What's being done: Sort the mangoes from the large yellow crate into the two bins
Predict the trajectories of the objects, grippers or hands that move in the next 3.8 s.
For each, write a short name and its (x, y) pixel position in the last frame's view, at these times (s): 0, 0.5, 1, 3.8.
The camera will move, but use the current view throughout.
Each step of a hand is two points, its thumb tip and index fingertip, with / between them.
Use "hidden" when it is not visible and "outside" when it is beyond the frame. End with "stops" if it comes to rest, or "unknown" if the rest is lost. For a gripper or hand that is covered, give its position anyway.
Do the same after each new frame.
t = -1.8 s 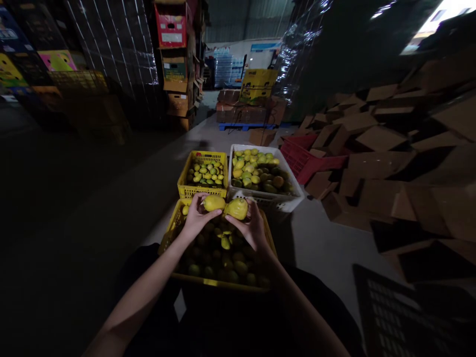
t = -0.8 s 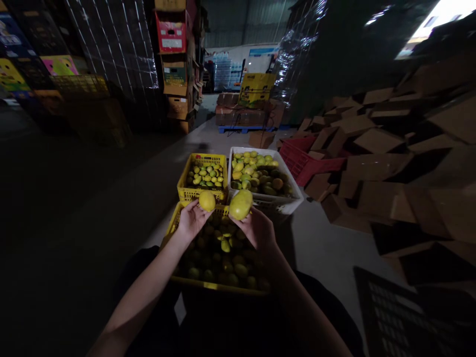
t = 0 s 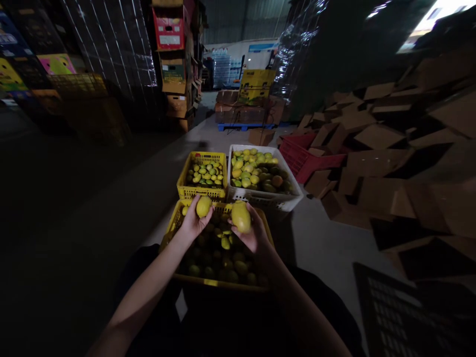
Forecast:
small yellow mango: (204, 206) (205, 211) (205, 219) hidden
large yellow mango: (241, 217) (238, 220) (238, 228) hidden
left hand: (201, 196)/(208, 197) (205, 201)/(210, 203) (210, 204)/(213, 213) (192, 213)/(193, 216)
right hand: (246, 205)/(237, 207) (242, 208)/(232, 210) (244, 210)/(229, 214) unknown

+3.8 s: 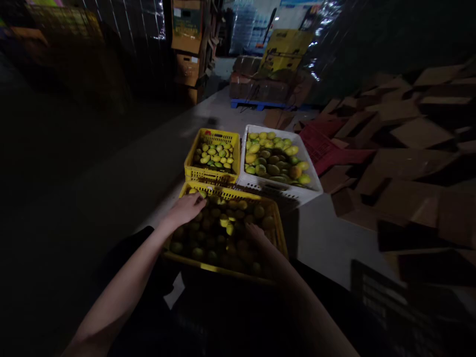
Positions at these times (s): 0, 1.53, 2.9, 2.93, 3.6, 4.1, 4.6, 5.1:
large yellow-green mango: hidden hidden (252, 217) (252, 218) (259, 212) (260, 206) stops
small yellow mango: hidden hidden (217, 181) (216, 177) (242, 208) (240, 200) stops
left hand: (206, 201)/(206, 203) (206, 222)/(200, 219) (224, 190)/(217, 180) (224, 186)/(218, 179) (245, 197)/(240, 217) (250, 205)/(241, 200) (244, 206)/(237, 194) (245, 208)/(238, 191)

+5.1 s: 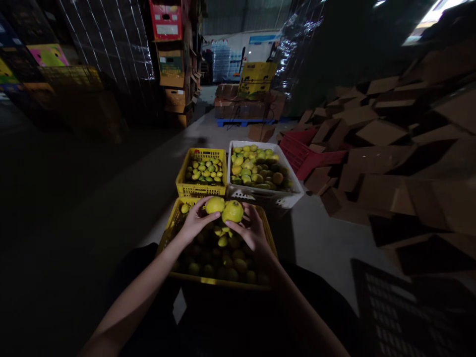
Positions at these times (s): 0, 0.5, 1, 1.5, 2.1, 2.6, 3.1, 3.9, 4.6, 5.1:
large yellow-green mango: (233, 212) (237, 209) (236, 208) (234, 212) (233, 212) (234, 217) (236, 214) (239, 209) (241, 206) (237, 205)
left hand: (221, 213)/(216, 199) (217, 212)/(213, 198) (216, 210)/(215, 197) (219, 208)/(218, 203) (211, 203)/(212, 201) (216, 203)/(218, 207) (215, 204)/(220, 220) (223, 217)/(216, 200) (209, 203)/(213, 197) (207, 199)/(214, 195)
right hand: (226, 223)/(238, 207) (231, 219)/(245, 206) (232, 220)/(243, 203) (238, 212)/(235, 208) (244, 210)/(237, 210) (241, 208)/(234, 208) unknown

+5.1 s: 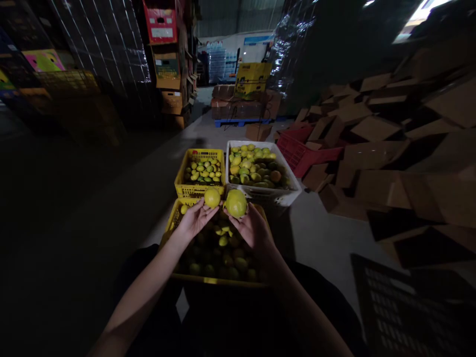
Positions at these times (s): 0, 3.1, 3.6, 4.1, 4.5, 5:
green oval mango: hidden hidden hidden (228, 217) (181, 217) (175, 210)
left hand: (206, 198)/(212, 195) (211, 237)/(212, 238) unknown
right hand: (245, 203)/(238, 201) (259, 204)/(255, 202) (273, 200)/(273, 199) (272, 200)/(275, 200) (245, 222)/(241, 224) unknown

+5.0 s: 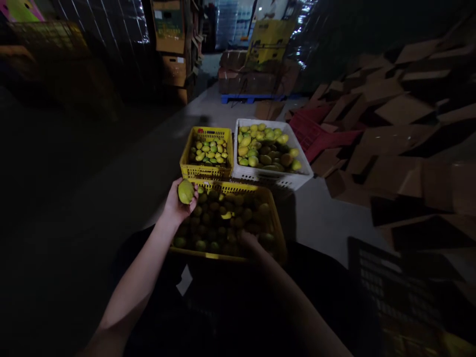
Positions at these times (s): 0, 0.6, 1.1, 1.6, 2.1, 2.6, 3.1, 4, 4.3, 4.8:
green oval mango: (185, 191) (186, 190) (189, 198) (207, 189) (208, 192) (212, 193) (222, 203) (256, 182) (248, 185) (251, 182)
round golden-yellow mango: hidden hidden hidden hidden (248, 200) (244, 196) (235, 190) (215, 176) (224, 180) (222, 180)
left hand: (184, 179)/(193, 182) (184, 179)/(192, 182) (187, 184)/(195, 188) (205, 178)/(211, 180) (206, 178)/(213, 179) (209, 175)/(217, 180) (216, 187)/(223, 185) (229, 185)/(208, 169) (235, 194)/(220, 170) (213, 173)/(220, 175)

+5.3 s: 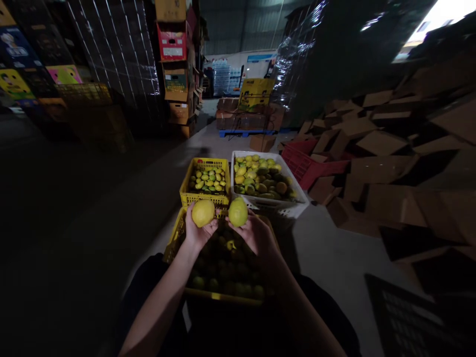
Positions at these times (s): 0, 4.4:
left hand: (198, 202)/(211, 205) (205, 279)/(198, 270)
right hand: (246, 216)/(242, 210) (234, 264)/(232, 258)

